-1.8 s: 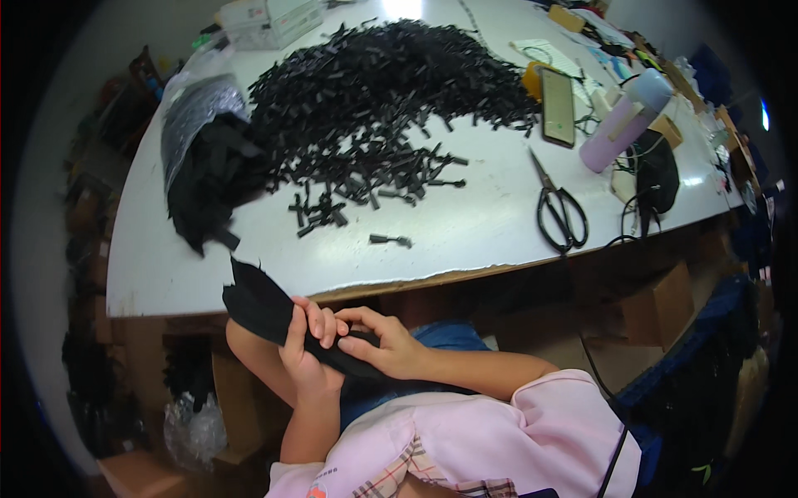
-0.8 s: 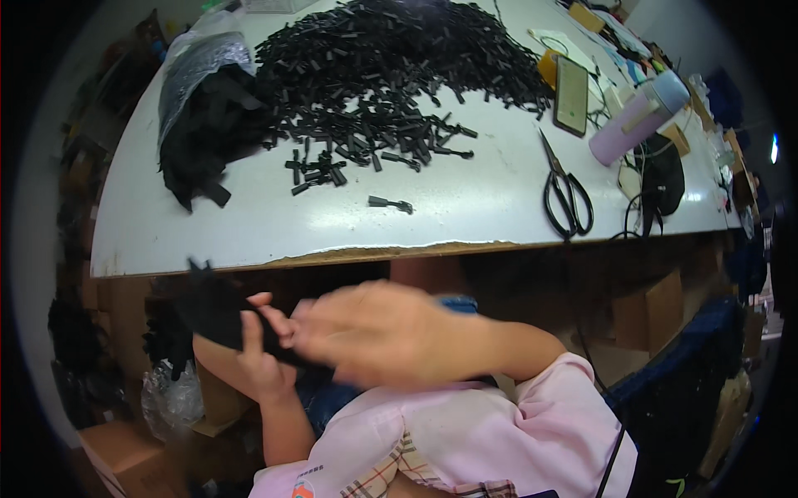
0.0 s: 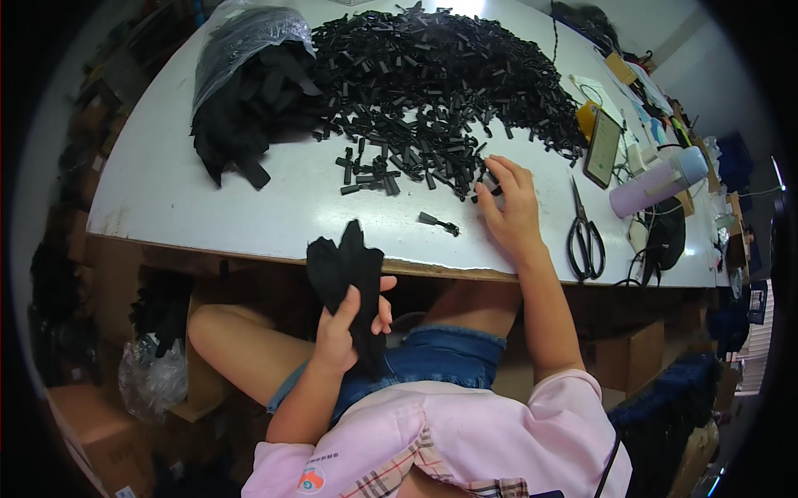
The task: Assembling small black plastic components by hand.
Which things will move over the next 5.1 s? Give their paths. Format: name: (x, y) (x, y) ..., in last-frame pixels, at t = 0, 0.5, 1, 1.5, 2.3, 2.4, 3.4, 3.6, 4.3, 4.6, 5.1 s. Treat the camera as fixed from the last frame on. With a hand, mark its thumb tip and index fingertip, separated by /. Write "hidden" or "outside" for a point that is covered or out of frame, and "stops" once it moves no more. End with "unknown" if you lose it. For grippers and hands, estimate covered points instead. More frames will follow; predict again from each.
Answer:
bundle of black fabric strips: (349, 289) (320, 295) (304, 292) (324, 280) (344, 286) (343, 285) (346, 283) (349, 281) (356, 292) (354, 295) (360, 289)
black zipper slider with pull tab: (438, 224) (438, 224) (438, 224) (438, 224) (438, 224) (438, 224) (434, 227) (434, 232) (398, 292) (399, 294) (402, 307)
left hand: (356, 287)/(389, 282) (311, 286)/(352, 277) (306, 285)/(336, 278) (340, 285)/(357, 272) (385, 302)/(372, 286) (385, 299)/(374, 285) (386, 295)/(385, 290) (388, 293)/(385, 288) (400, 309)/(393, 296) (395, 304)/(387, 287) (398, 309)/(394, 290)
right hand: (485, 188)/(493, 162) (504, 177)/(513, 154) (586, 152)/(621, 144) (592, 153)/(622, 138) (463, 212)/(485, 172) (466, 215)/(487, 177) (440, 269)/(436, 251) (445, 264)/(442, 247) (413, 305)/(411, 294) (406, 308)/(406, 297) (413, 309)/(418, 308)

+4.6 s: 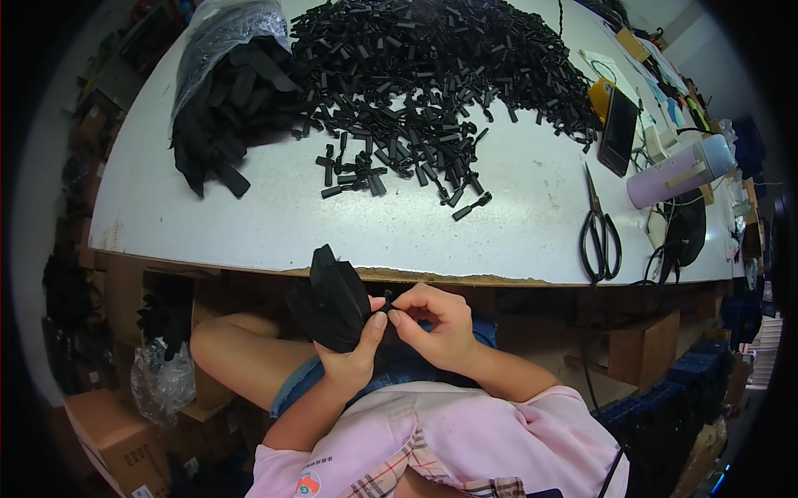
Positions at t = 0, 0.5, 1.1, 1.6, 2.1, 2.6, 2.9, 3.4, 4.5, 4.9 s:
bundle of black fabric strips: (337, 308) (343, 301) (338, 299) (337, 298) (368, 299) (348, 293) (333, 295) (334, 295) (348, 294) (351, 298)
black zipper slider with pull tab: (471, 207) (471, 207) (471, 207) (471, 207) (471, 207) (471, 207) (471, 207) (438, 255) (403, 302) (404, 312)
left hand: (381, 315)/(372, 297) (384, 321)/(381, 300) (379, 313)/(374, 292) (377, 311)/(376, 305) (392, 322)/(394, 304) (379, 318)/(383, 297) (368, 311)/(357, 292) (371, 308)/(357, 290) (393, 309)/(387, 296) (394, 318)/(389, 305)
right hand: (395, 318)/(395, 307) (401, 322)/(407, 320) (391, 316)/(395, 315) (387, 320)/(392, 313) (398, 291)/(394, 262) (409, 307)/(409, 300) (408, 297)/(413, 283) (414, 278)/(435, 226) (425, 294)/(421, 288) (417, 314)/(407, 307)

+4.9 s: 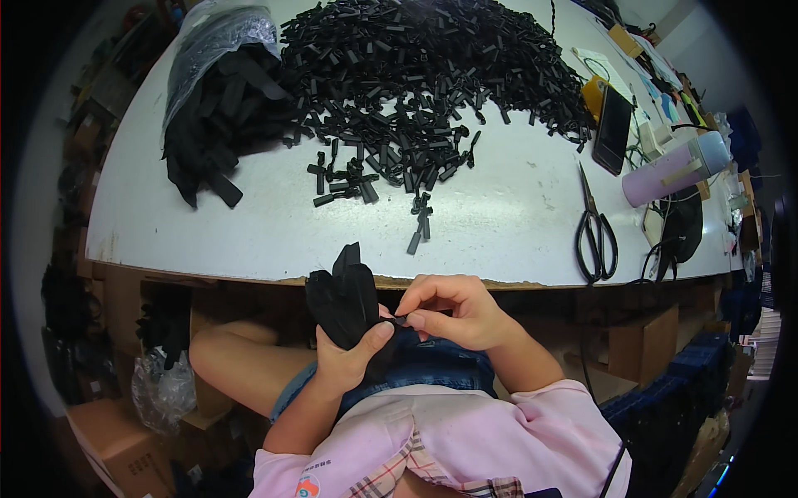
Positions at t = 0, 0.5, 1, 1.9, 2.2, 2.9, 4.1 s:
bundle of black fabric strips: (347, 306) (352, 307) (329, 315) (335, 308) (337, 306) (363, 310) (325, 304)
black zipper slider with pull tab: (399, 320) (393, 324) (375, 302) (383, 303) (383, 318) hidden hidden
left hand: (389, 326)/(385, 313) (391, 332)/(385, 314) (375, 321)/(364, 304) (377, 320)/(374, 300) (375, 322)/(374, 302) (378, 328)/(377, 315) (369, 309)/(363, 303)
right hand: (412, 321)/(402, 315) (410, 323)/(400, 318) (387, 323)/(390, 315) (390, 319)/(389, 316) (389, 323)/(390, 320) (392, 310)/(391, 290) (450, 227)/(446, 213)

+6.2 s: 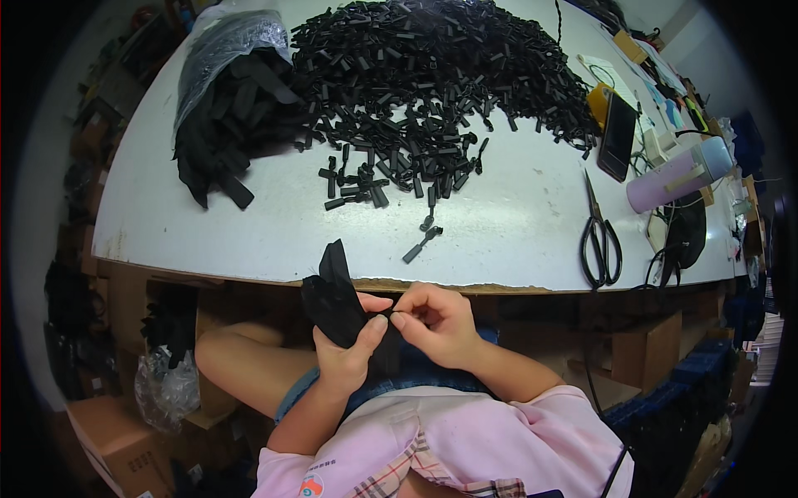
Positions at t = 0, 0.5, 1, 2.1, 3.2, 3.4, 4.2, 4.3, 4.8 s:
bundle of black fabric strips: (337, 306) (342, 310) (341, 309) (344, 308) (343, 324) (327, 318) (345, 330) (341, 328) (359, 382)
black zipper slider with pull tab: (388, 312) (389, 319) (388, 318) (390, 316) (393, 333) (384, 336) hidden hidden hidden
left hand: (382, 320)/(380, 306) (389, 327)/(383, 309) (385, 324)/(385, 308) (387, 321)/(387, 305) (389, 338)/(385, 331) (374, 337)/(374, 333) (388, 342)/(388, 326) (397, 344)/(388, 318) (399, 339)/(398, 332)
right hand: (394, 321)/(396, 320) (398, 325)/(398, 327) (396, 325)/(399, 322) (399, 321)/(402, 319) (403, 337)/(404, 325) (396, 358)/(392, 345) (397, 346)/(403, 337) (399, 337)/(401, 329) (405, 331)/(403, 324)

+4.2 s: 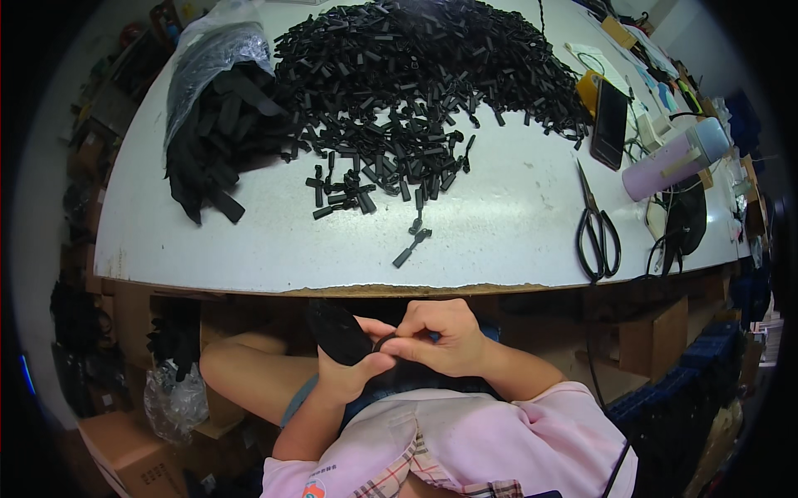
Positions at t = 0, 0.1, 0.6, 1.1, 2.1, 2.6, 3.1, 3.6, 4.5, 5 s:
bundle of black fabric strips: (340, 336) (336, 334) (356, 387) (338, 326) (332, 337) (332, 329) (332, 334) (333, 315) (368, 320) (326, 323)
black zipper slider with pull tab: (410, 249) (410, 249) (410, 249) (401, 245) (380, 306) (385, 308) (387, 328) hidden hidden hidden
left hand: (383, 347)/(383, 330) (392, 348)/(382, 322) (395, 342)/(392, 337) (382, 322)/(377, 314) (377, 328)/(369, 314) (380, 328)/(377, 315) (383, 334)/(379, 320) (365, 314)/(368, 313) (401, 340)/(396, 326) (349, 317)/(352, 321)
right hand: (391, 350)/(397, 342) (393, 341)/(395, 333) (399, 335)/(398, 328) (426, 266)/(424, 256) (391, 326)/(391, 319) (391, 327)/(391, 324) (394, 333)/(394, 329) (386, 351)/(385, 334) (390, 337)/(389, 320) (361, 247)/(360, 197)

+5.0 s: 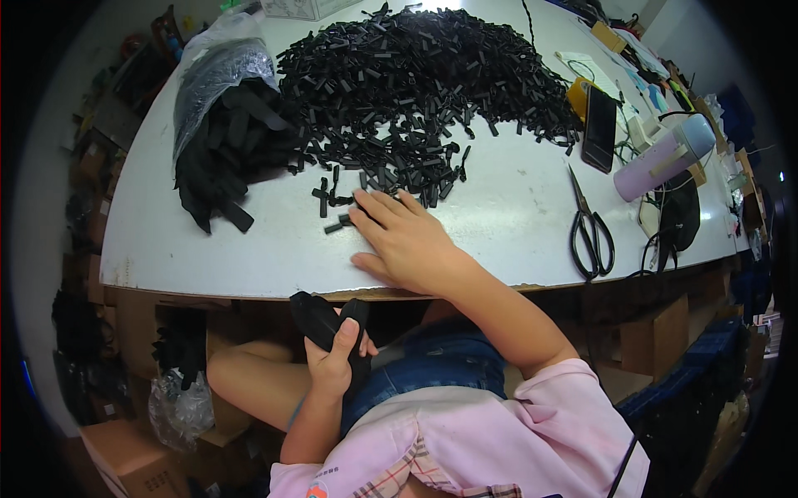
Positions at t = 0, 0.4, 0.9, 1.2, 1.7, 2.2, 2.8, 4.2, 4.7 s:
bundle of black fabric strips: (332, 326) (356, 338) (347, 339) (349, 339) (350, 325) (351, 332) (338, 338) (341, 317) (351, 325)
black zipper slider with pull tab: hidden (429, 221) (429, 221) (429, 221) (413, 258) (373, 297) (387, 311) (380, 319) hidden
black zipper slider with pull tab: (342, 225) (374, 248) stops
left hand: (353, 320)/(356, 325) (380, 332)/(380, 334) (394, 338)/(389, 328) (395, 333)/(388, 324) (389, 325)/(383, 317) (394, 331)/(388, 324) (381, 329)/(374, 316) (372, 321)/(372, 315) (393, 337)/(386, 320)
right hand: (362, 254)/(360, 208) (396, 330)/(394, 313) (404, 332)/(400, 330) (412, 305)/(409, 296) (435, 275)/(432, 265) (405, 323)/(402, 314) (396, 327)/(394, 321) (387, 345)/(386, 326) (393, 332)/(396, 322)

